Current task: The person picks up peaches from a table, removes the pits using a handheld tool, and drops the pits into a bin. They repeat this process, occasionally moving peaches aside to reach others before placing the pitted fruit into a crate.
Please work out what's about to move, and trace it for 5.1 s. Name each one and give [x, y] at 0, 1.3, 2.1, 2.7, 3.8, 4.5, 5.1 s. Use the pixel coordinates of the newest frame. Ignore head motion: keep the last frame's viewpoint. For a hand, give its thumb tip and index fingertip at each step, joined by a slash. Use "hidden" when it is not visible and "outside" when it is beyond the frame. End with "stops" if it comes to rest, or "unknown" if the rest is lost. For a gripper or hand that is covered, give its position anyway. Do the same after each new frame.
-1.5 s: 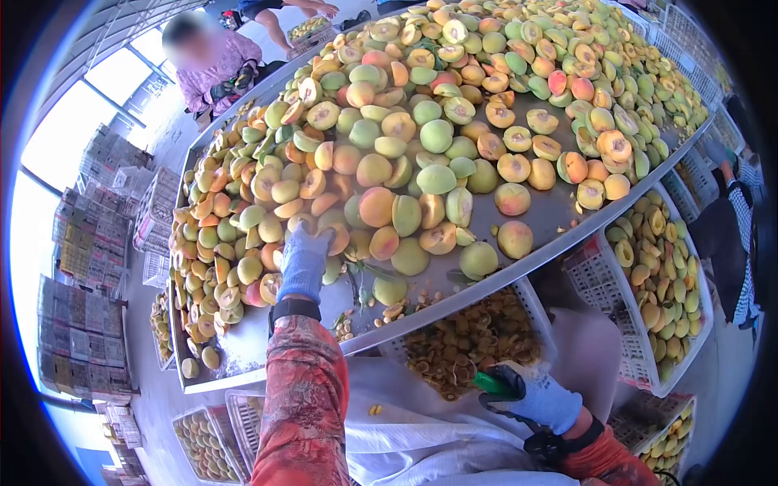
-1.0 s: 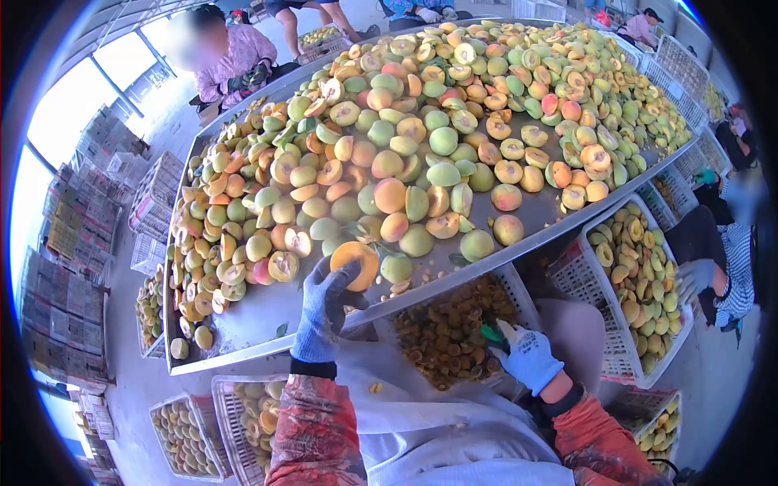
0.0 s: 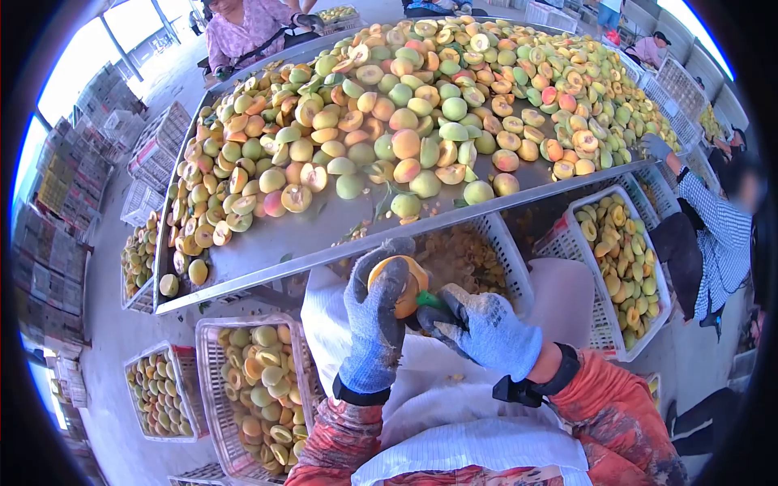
green-handled pitting tool: [425, 299] [491, 286] [461, 262] [411, 277] [408, 302] [433, 292] [438, 303]
orange peach half: [399, 284] [263, 338] hidden hidden hidden hidden hidden
yellow peach half: hidden hidden [345, 186] [348, 260] [398, 278] [424, 274] [423, 287]
left hand: [393, 265]/[396, 248] [266, 333]/[260, 320] [345, 188]/[346, 181] [344, 256]/[357, 246] [392, 260]/[391, 239] [406, 260]/[421, 242] [421, 263]/[416, 249]
right hand: [433, 327]/[443, 301] [490, 301]/[503, 292] [459, 281]/[459, 264] [421, 295]/[424, 265] [426, 323]/[418, 287] [451, 310]/[448, 285] [455, 322]/[455, 290]

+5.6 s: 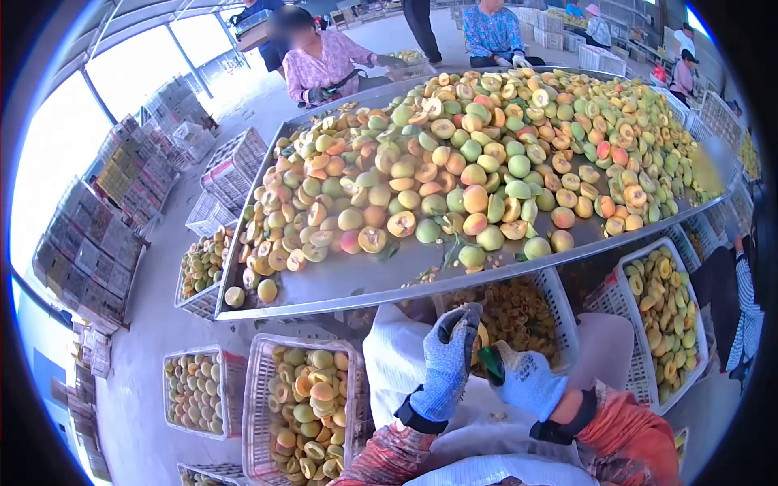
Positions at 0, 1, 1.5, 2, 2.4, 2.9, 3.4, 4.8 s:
green-handled pitting tool: [489, 360] [515, 331] [504, 347] [493, 353] [499, 333] [498, 339] [497, 331] [517, 318]
yellow peach half: [480, 338] [484, 313] [499, 330] [482, 328] [474, 311] hidden hidden [503, 297]
left hand: [470, 318]/[472, 308] [465, 296]/[478, 281] [495, 319]/[491, 295] [482, 325]/[474, 304] [486, 305]/[476, 289] [492, 287]/[486, 283] [499, 277]/[488, 272] [500, 279]/[497, 268]
right hand: [491, 377]/[496, 354] [510, 353]/[526, 318] [514, 366]/[519, 332] [491, 375]/[495, 353] [485, 365]/[494, 339] [486, 372]/[496, 339] [480, 362]/[487, 332] [522, 343]/[530, 309]

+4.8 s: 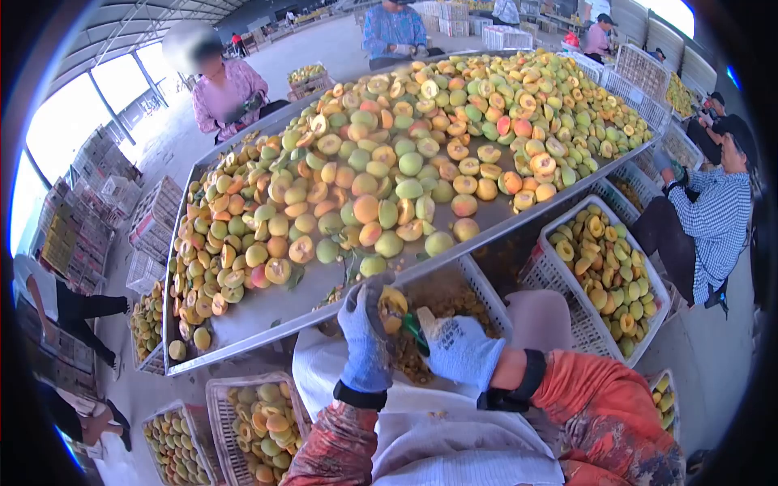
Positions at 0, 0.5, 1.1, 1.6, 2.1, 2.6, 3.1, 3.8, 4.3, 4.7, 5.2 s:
green-handled pitting tool: [412, 324] [407, 322] [383, 339] [378, 333] [397, 340] [408, 332] [387, 356] [399, 337] [446, 319] [425, 317] [392, 326]
yellow peach half: [391, 307] [392, 308] [370, 316] [375, 310] [349, 298] [386, 343] [363, 347] [288, 367] hidden hidden hidden
yellow-green peach half: [277, 271] [277, 271] [277, 271] [277, 271] [277, 271] [277, 271] [277, 271] [277, 271] [277, 271] [292, 282] [381, 340]
left hand: [383, 291]/[379, 280] [381, 295]/[380, 283] [353, 300]/[356, 288] [367, 282]/[373, 278] [330, 277]/[347, 270] [390, 344]/[383, 312] [338, 331]/[358, 318] [274, 357]/[281, 344] [275, 269]/[255, 256] [293, 278]/[289, 263] [362, 323]/[371, 310]
right hand: [423, 349]/[424, 313] [425, 341]/[418, 308] [391, 368]/[393, 346] [383, 365]/[389, 339] [394, 369]/[391, 353] [406, 352]/[408, 328] [406, 368]/[393, 336] [398, 359]/[397, 331] [446, 334]/[450, 310] [422, 333]/[426, 311] [389, 343]/[389, 307]

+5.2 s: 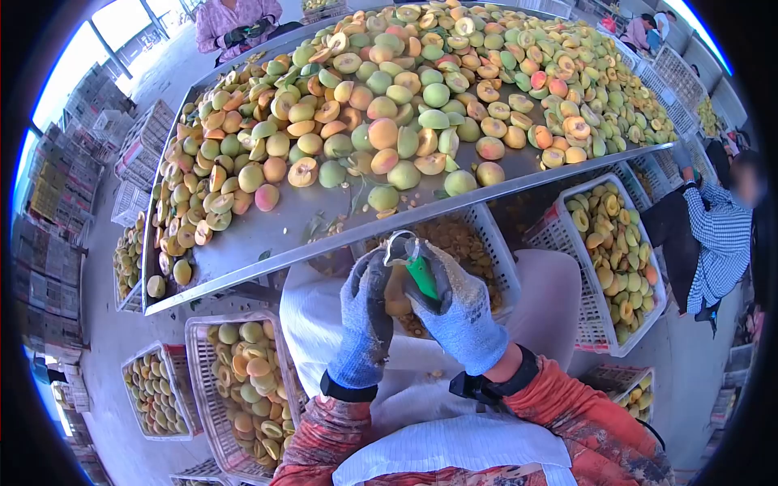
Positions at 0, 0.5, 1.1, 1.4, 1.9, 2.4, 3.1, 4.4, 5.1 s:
green-handled pitting tool: [418, 271] [451, 313] [442, 327] [435, 345] [429, 322] [418, 336] [441, 346] [448, 274] [458, 258]
yellow-green peach half: [396, 287] [403, 282] [418, 319] [412, 327] [413, 303] [414, 304] [424, 283] [261, 325] hidden
left hand: [378, 264]/[389, 248] [378, 253]/[405, 245] [420, 299]/[426, 279] [413, 315]/[413, 288] [400, 281]/[401, 268] [404, 285]/[406, 269] [418, 260]/[426, 247] [261, 310]/[253, 299] [279, 191]/[275, 184]
right hand: [411, 292]/[418, 247] [442, 341]/[450, 305] [437, 351]/[447, 332] [428, 366]/[431, 359] [426, 347]/[440, 315] [421, 374]/[420, 344] [452, 379]/[415, 353] [441, 297]/[444, 269] [454, 275]/[458, 245]

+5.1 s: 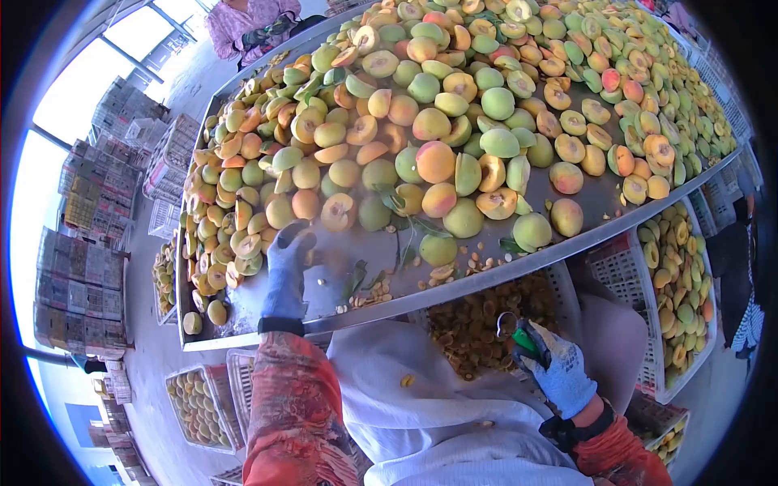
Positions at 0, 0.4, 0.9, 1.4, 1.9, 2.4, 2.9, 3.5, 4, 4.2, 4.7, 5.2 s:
green-handled pitting tool: [524, 340] [427, 397] [430, 457] [451, 435] [464, 450] [493, 431] [566, 350] [462, 410] [504, 368] [514, 350] [506, 365] [485, 411]
red-blushed peach half: [295, 239] [390, 381] [406, 472] [435, 444] [453, 445] [494, 419] [462, 351] [448, 402] hidden hidden hidden hidden
pale yellow peach half: [338, 211] [338, 211] [338, 211] [338, 211] [338, 211] [338, 211] [338, 211] [338, 211] [338, 211] [338, 211] [343, 222] [320, 345]
left hand: [310, 241]/[306, 227] [370, 366]/[383, 345] [381, 458]/[388, 421] [436, 430]/[427, 404] [440, 420]/[457, 400] [492, 391]/[504, 377] [445, 331]/[462, 309] [430, 376]/[449, 355] [278, 395]/[277, 387] [262, 317]/[266, 315] [351, 233]/[332, 206] [295, 350]/[319, 313]
right hand: [516, 360]/[525, 324] [434, 426]/[444, 392] [430, 478]/[435, 458] [450, 460]/[455, 445] [467, 480]/[469, 447] [494, 469]/[478, 435] [558, 382]/[558, 355] [481, 426]/[479, 401] [505, 389]/[509, 359] [513, 372]/[524, 337] [507, 383]/[514, 348] [482, 434]/[494, 401]

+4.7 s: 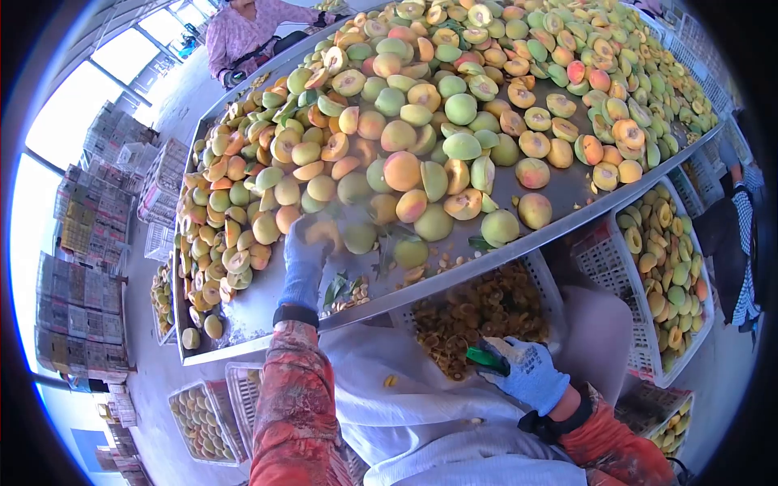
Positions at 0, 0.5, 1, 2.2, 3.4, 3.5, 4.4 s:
green-handled pitting tool: [481, 357] [458, 400] [435, 423] [438, 432] [462, 417] [470, 418] [478, 394]
pale yellow peach half: [322, 233] [299, 340] [403, 421] [424, 424] [456, 366] [450, 357] [443, 384]
left hand: [330, 243]/[311, 219] [277, 347]/[297, 314] [369, 408]/[404, 375] [397, 412]/[400, 387] [458, 348]/[459, 327] [459, 347]/[453, 314] [409, 361]/[443, 342]
right hand: [484, 375]/[489, 341] [458, 423]/[465, 390] [444, 445]/[453, 414] [442, 458]/[447, 420] [460, 454]/[454, 424] [466, 458]/[457, 429] [476, 414]/[490, 383]

